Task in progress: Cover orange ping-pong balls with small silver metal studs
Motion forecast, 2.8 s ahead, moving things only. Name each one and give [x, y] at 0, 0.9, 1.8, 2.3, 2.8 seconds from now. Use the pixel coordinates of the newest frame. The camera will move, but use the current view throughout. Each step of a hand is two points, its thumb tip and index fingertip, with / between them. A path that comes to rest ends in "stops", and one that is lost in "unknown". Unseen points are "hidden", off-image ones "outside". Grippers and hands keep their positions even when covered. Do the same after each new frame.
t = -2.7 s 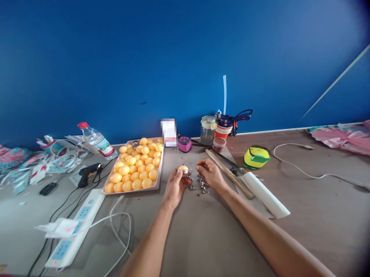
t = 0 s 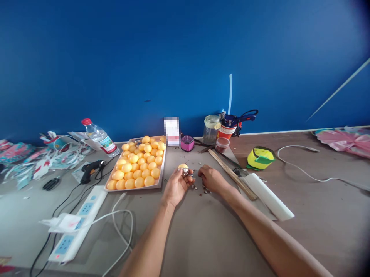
small silver metal stud: hidden hidden [196, 167] [192, 172] [191, 173]
right hand: [204, 175]/[199, 177] [203, 173]/[197, 172] [200, 167]/[196, 167] [193, 173]/[194, 174] [193, 175]/[194, 176]

